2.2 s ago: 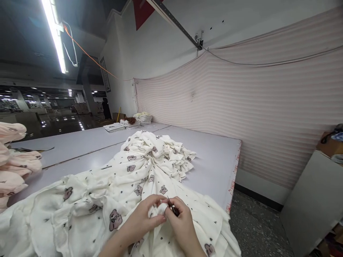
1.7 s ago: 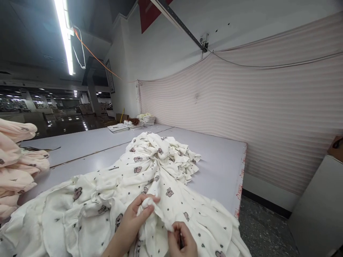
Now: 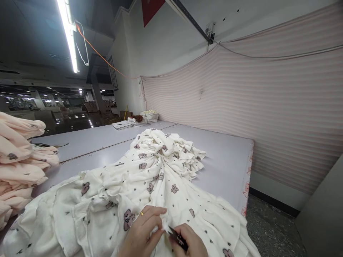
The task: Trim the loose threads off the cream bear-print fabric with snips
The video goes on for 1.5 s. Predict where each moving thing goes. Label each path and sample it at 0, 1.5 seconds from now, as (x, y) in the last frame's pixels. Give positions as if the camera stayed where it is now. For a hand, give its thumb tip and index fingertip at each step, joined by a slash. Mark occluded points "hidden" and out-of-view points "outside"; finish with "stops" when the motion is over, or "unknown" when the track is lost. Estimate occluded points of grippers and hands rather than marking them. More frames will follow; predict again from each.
black thread snips: (178, 238) (180, 224)
right hand: (175, 230)/(174, 231) (172, 221)/(167, 219)

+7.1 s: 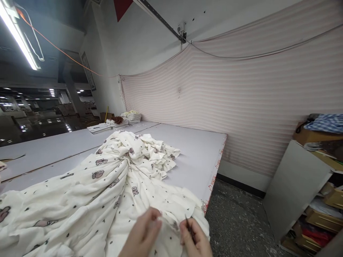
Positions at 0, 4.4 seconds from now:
left hand: (158, 216)/(157, 218) (163, 222)/(160, 230)

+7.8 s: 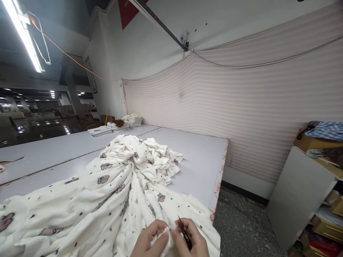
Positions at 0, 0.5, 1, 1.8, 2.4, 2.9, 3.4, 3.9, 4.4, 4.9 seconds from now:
black thread snips: (184, 233) (183, 233) (182, 233) (197, 231) (205, 225) (175, 253) (176, 253) outside outside hidden
cream bear-print fabric: (120, 210) (120, 211) (120, 212) (119, 238) (121, 221) (118, 217) (113, 218) (112, 219) stops

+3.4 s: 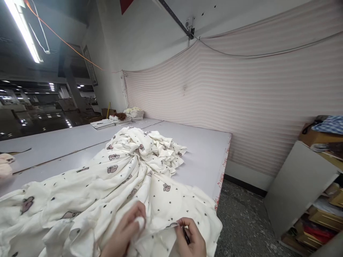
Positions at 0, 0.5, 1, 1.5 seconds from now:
black thread snips: (185, 233) (174, 237) (169, 239) hidden
left hand: (143, 219)/(143, 219) (145, 235)/(148, 241) (144, 236)/(148, 238) (148, 232)/(150, 234)
right hand: (175, 223)/(176, 229) (167, 240)/(165, 238) (162, 242)/(158, 238) unknown

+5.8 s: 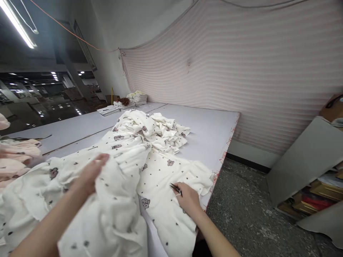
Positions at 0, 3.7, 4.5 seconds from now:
black thread snips: (176, 188) hidden (213, 174)
cream bear-print fabric: (126, 184) (152, 158) (149, 152)
left hand: (110, 157)/(110, 161) (194, 169)/(191, 174) (191, 171)/(194, 173)

